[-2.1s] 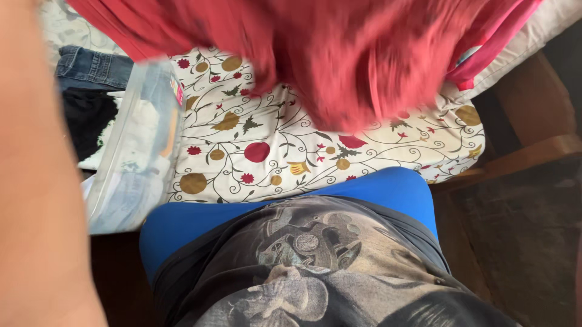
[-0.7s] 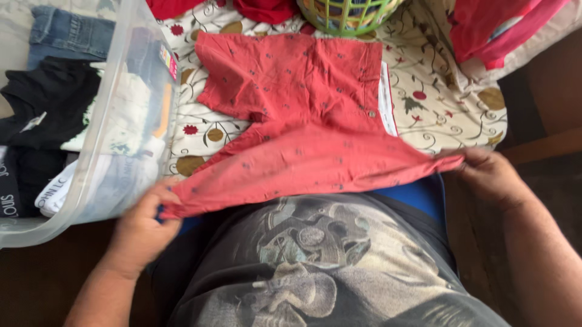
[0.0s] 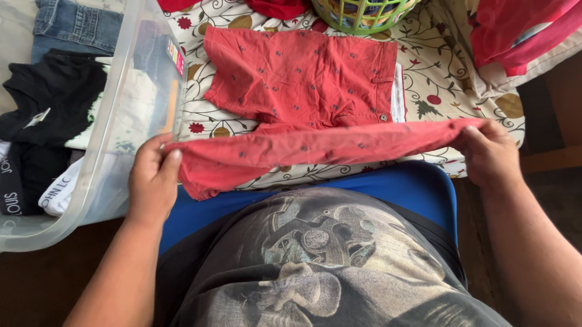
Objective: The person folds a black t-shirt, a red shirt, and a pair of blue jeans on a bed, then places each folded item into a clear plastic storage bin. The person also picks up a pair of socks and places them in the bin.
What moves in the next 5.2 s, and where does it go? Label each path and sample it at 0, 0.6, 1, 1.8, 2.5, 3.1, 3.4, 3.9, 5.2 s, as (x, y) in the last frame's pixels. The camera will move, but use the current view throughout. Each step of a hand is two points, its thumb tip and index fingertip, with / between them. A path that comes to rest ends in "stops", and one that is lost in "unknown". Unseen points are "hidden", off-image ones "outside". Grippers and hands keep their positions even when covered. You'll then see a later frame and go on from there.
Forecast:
red patterned shorts: (305, 109) (309, 105) (307, 95) (315, 108) (316, 106) (306, 111) (314, 116) (309, 113) (315, 113)
left hand: (180, 153)/(175, 136) (225, 167)/(224, 159) (196, 147)/(197, 136) (234, 156)/(219, 149) (217, 146)/(208, 140) (218, 124)/(197, 108) (223, 113)/(208, 109) (201, 114)/(189, 104) (208, 87)/(212, 82)
right hand: (466, 124)/(463, 124) (405, 130)/(401, 123) (421, 121)/(417, 110) (427, 144)/(429, 147) (428, 139)/(430, 144) (390, 137)/(397, 111) (351, 155)/(353, 123) (353, 144)/(359, 120) (424, 72)/(427, 65)

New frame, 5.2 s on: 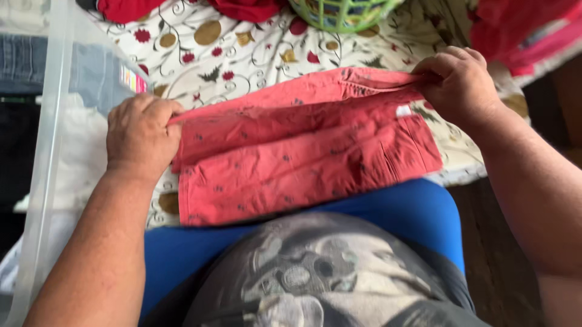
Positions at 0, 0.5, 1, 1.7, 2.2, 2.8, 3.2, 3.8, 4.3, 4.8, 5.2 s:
red patterned shorts: (300, 141) (302, 174) (298, 174) (289, 169) (304, 170) (296, 168) (302, 167) (303, 138) (310, 139) (309, 138) (305, 140)
left hand: (176, 124)/(178, 118) (203, 222)/(209, 215) (278, 187)/(273, 150) (216, 174)/(192, 145) (285, 208)/(278, 165) (228, 191)/(178, 161) (205, 186)/(199, 177) (207, 171)/(199, 167) (194, 157)/(208, 151) (200, 151)/(197, 147) (198, 151)/(204, 135)
right hand: (417, 85)/(419, 76) (416, 188)/(401, 177) (314, 179)/(312, 144) (364, 145)/(381, 109) (289, 193)/(285, 152) (372, 146)/(403, 111) (393, 148)/(395, 130) (375, 138)/(388, 105) (306, 131)/(304, 118) (281, 124)/(291, 104) (297, 120)/(299, 110)

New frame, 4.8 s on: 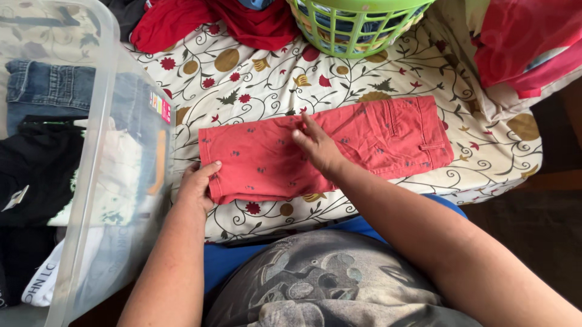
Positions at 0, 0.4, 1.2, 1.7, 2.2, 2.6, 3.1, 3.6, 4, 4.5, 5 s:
red patterned shorts: (323, 150) (319, 152) (374, 153) (375, 151) (379, 148) (388, 136) (393, 141) (387, 147) (382, 157) (343, 166) (330, 166)
left hand: (219, 163)/(216, 160) (217, 163)/(223, 148) (410, 238)/(431, 215) (331, 197)/(337, 158) (334, 202)/(345, 163) (337, 201)/(350, 163) (359, 175)/(355, 129) (355, 158)/(341, 119) (341, 138)/(338, 131) (280, 196)/(298, 191) (314, 202)/(312, 164)
right hand: (296, 136)/(305, 118) (312, 133)/(313, 123) (438, 132)/(400, 134) (431, 108)/(431, 104) (415, 123)/(419, 108) (429, 106)/(434, 90) (366, 149)/(370, 113) (415, 137)/(446, 101) (424, 135)/(423, 122) (432, 174)/(416, 168) (319, 199)/(313, 160)

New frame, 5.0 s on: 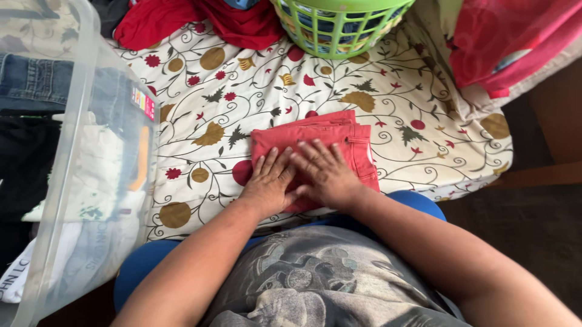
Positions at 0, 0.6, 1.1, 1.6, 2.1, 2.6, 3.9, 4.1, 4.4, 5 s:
red patterned shorts: (314, 159) (320, 165) (304, 196) (248, 168) (222, 157) outside (70, 107) (72, 110) (69, 107) (48, 113)
left hand: (298, 194)/(296, 157) (289, 176)/(265, 159) (237, 188)/(258, 180) (209, 223)/(213, 168) (200, 186)/(206, 167) outside (54, 89)/outside (76, 90)/(6, 54) (90, 93)/(20, 63) (126, 144)/(113, 109)
right hand: (302, 191)/(296, 152) (351, 158)/(372, 128) (334, 177)/(325, 177) (306, 176)/(291, 161) (300, 188)/(279, 173) (311, 219)/(297, 187) (311, 214)/(291, 188) (317, 205)/(293, 189) (320, 198)/(296, 188) (306, 215)/(285, 190)

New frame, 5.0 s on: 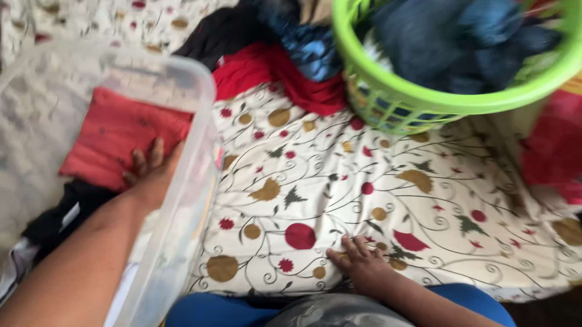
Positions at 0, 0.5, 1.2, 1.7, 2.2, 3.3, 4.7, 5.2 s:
red patterned shorts: (123, 138) (137, 139) stops
small blue rolled garment: (491, 22) (491, 22) (491, 22) (493, 20) (495, 18) (329, 318) (69, 287) outside
left hand: (186, 178)/(181, 143) (270, 229)/(271, 185) (309, 293)/(294, 230) (309, 295)/(291, 236) (310, 291)/(294, 230) (312, 320)/(296, 289) (90, 258)/(72, 239) (203, 266)/(195, 236)
right hand: (348, 282)/(328, 249) (350, 287)/(332, 245) (491, 73)/(498, 57) (461, 54)/(482, 16) (464, 57)/(488, 31) (349, 308)/(338, 272) outside outside

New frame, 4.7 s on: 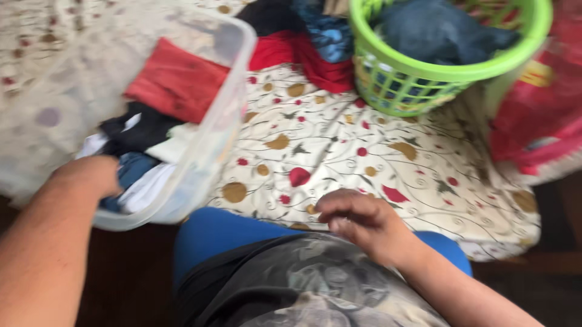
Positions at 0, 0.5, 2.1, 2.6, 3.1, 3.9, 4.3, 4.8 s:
small blue rolled garment: (134, 171) (163, 168) stops
blue denim shorts: (435, 33) (435, 33) (466, 27) (466, 30) (467, 39) (378, 175) (376, 178) (379, 156)
left hand: (151, 154)/(140, 139) (242, 145)/(240, 119) (419, 104)/(439, 53) (423, 100)/(432, 46) (402, 11)/outside (328, 226)/(342, 188) (314, 192)/(318, 181) (342, 92)/(332, 85)
right hand: (342, 230)/(331, 214) outside (476, 59)/(471, 46) unknown

